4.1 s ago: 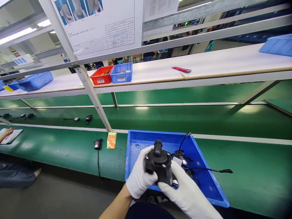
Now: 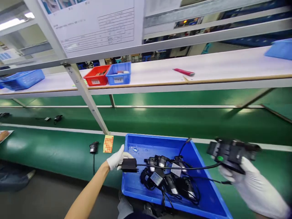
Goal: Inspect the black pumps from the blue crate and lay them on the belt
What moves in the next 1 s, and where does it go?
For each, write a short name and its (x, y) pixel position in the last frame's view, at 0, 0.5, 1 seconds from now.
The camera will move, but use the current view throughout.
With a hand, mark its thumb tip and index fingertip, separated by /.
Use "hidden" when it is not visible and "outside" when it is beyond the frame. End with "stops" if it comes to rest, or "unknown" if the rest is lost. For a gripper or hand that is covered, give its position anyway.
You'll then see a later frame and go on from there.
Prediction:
black pump with cable: (230, 154) (168, 116) (143, 120)
left hand: (124, 146)/(133, 163) (128, 122)/(129, 120) (120, 132)/(120, 129)
right hand: (233, 152)/(222, 157) (168, 119)/(171, 123) unknown

